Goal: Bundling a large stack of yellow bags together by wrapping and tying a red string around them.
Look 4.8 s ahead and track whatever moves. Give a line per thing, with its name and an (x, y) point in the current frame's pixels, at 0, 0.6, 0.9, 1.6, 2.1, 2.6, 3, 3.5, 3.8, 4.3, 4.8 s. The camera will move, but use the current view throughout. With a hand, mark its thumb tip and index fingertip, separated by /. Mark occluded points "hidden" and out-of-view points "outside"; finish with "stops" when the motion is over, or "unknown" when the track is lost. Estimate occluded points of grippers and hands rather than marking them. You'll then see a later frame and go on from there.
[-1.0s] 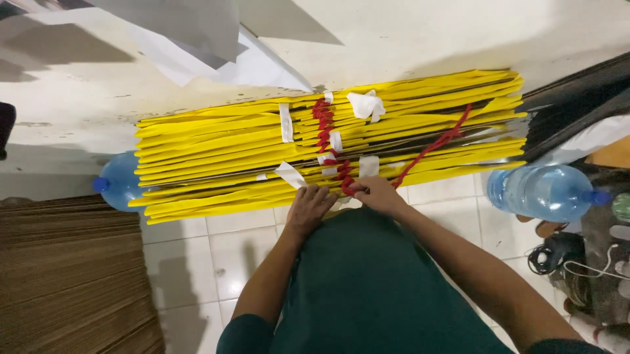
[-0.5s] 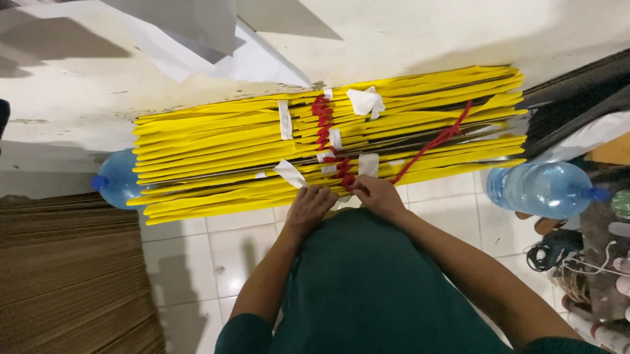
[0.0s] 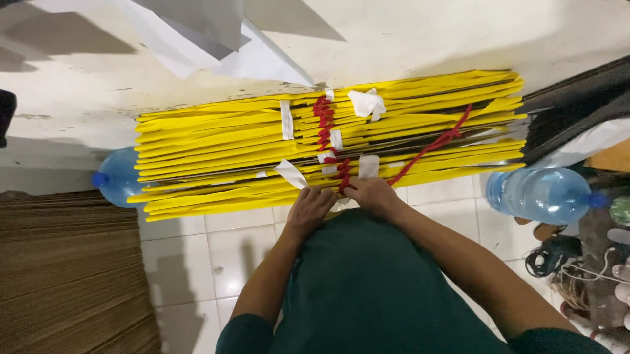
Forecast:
stack of yellow bags: (330, 145) (330, 145) (330, 145) (330, 145) (334, 142) (342, 139) (343, 136) (343, 141) (342, 143) (338, 143) (332, 140)
red string: (342, 167) (341, 168) (342, 166) (329, 144) (330, 135) stops
left hand: (330, 201)/(333, 200) (335, 204)/(336, 201) (334, 203)/(338, 198) (335, 200)/(343, 176) (341, 198)/(351, 153) (353, 186)/(349, 146) (350, 182)/(345, 145) (344, 180)/(346, 148) (349, 172)/(348, 147) (344, 177)/(345, 149) (336, 201)/(337, 154)
right hand: (350, 191)/(348, 194) (347, 196)/(346, 197) (351, 197)/(346, 194) (431, 135)/(437, 116) (501, 73)/(518, 83) (514, 89)/(529, 99) (510, 67)/(526, 73) (520, 73)/(525, 85) (520, 87)/(528, 101) (511, 72)/(528, 84) (482, 146)/(499, 128)

